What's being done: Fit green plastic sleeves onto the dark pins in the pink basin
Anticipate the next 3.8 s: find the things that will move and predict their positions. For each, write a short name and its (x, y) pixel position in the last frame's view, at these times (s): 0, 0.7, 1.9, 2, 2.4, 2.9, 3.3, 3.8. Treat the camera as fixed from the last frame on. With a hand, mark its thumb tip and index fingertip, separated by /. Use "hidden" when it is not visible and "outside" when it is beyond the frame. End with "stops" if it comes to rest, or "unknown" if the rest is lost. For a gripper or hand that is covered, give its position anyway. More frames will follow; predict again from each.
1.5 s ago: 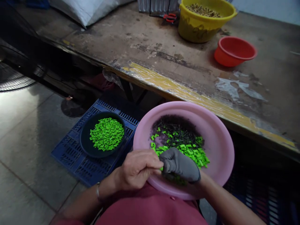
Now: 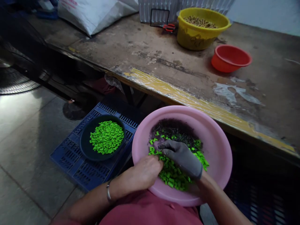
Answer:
green plastic sleeve: hidden hidden (158, 149) (160, 150) (157, 146) (157, 146) (158, 148) (151, 158)
left hand: (157, 168)/(159, 173) (162, 162)/(163, 162) (159, 147)/(157, 149) (159, 148)/(158, 150) (156, 142)/(155, 147) (158, 145)/(155, 150) (159, 148)/(161, 151) (148, 157)/(153, 156)
right hand: (162, 150)/(157, 147) (167, 148)/(161, 146) (166, 151)/(160, 151) (165, 151)/(162, 153) (161, 151)/(161, 152) (165, 152)/(159, 151) (162, 153)/(159, 155) (155, 155)/(163, 165)

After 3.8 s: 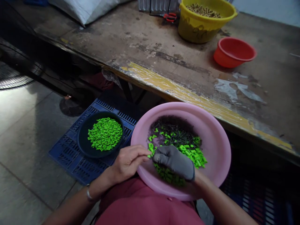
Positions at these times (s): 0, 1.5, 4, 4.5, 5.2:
left hand: (146, 156)/(151, 154) (153, 152)/(156, 153) unknown
right hand: (153, 153)/(161, 163) (162, 152)/(161, 155) unknown

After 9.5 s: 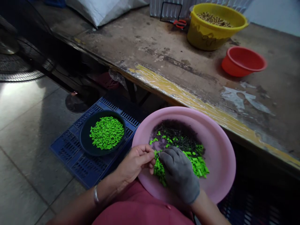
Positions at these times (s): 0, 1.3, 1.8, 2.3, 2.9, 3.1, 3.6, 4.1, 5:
green plastic sleeve: (156, 153) (93, 137) hidden hidden hidden hidden hidden hidden hidden
green plastic sleeve: hidden hidden hidden hidden hidden (157, 156) (155, 149) (157, 145) (160, 151)
left hand: (156, 153)/(154, 157) (99, 137)/(96, 134) (150, 163)/(154, 163) (161, 169)/(159, 172) (162, 167)/(161, 162) (160, 157)/(160, 154) (157, 150)/(158, 147) (157, 143)/(156, 146) (161, 152)/(157, 152)
right hand: (164, 157)/(159, 161) (152, 157)/(149, 153) (154, 159)/(150, 161) (168, 152)/(164, 148) (168, 152)/(164, 153) (169, 154)/(165, 153) (167, 153)/(163, 154) (166, 154)/(162, 151) (163, 154)/(162, 157)

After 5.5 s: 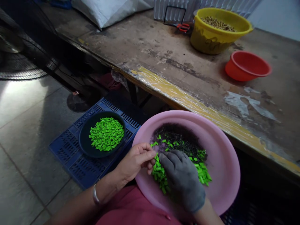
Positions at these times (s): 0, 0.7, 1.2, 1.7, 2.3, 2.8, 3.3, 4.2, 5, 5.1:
green plastic sleeve: (157, 155) (159, 165) (157, 181) hidden hidden hidden hidden hidden hidden hidden
left hand: (157, 152)/(152, 156) (158, 166)/(154, 169) (155, 181)/(152, 186) (99, 137)/(97, 137) (155, 182)/(153, 186) (158, 182)/(157, 183) (155, 187)/(154, 188) (155, 190)/(155, 190) (160, 180)/(160, 182) (160, 173)/(162, 174)
right hand: (165, 161)/(159, 157) (158, 167)/(167, 177) (150, 181)/(161, 185) (158, 157)/(153, 155) (155, 161)/(153, 160) (155, 158)/(153, 158) (153, 158)/(156, 158) (155, 160)/(153, 162) (167, 157)/(166, 160) (169, 157)/(167, 159)

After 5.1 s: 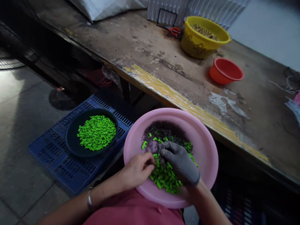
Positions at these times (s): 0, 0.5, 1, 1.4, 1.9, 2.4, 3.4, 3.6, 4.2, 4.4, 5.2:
dark metal pin: (158, 152) (157, 149) (157, 147) (156, 145) (157, 147) (157, 148) (157, 147) (157, 149) (155, 146) (154, 147) (154, 148)
left hand: (153, 166)/(154, 166) (160, 153)/(154, 151) (157, 146)/(154, 147) (156, 145)/(153, 146) (157, 147)/(154, 147) (157, 149)/(155, 149) (157, 150)/(155, 149) (158, 151)/(155, 149) (155, 147)/(153, 144) (155, 148)/(153, 146) (155, 150)/(153, 148)
right hand: (161, 149)/(160, 152) (159, 148)/(158, 154) (160, 149)/(156, 153) (159, 148)/(154, 145) (159, 148)/(157, 146) (159, 149)/(161, 152) (160, 147)/(158, 149) (160, 147)/(158, 150) (158, 148)/(156, 152) (158, 148)/(155, 150) (159, 151)/(155, 153)

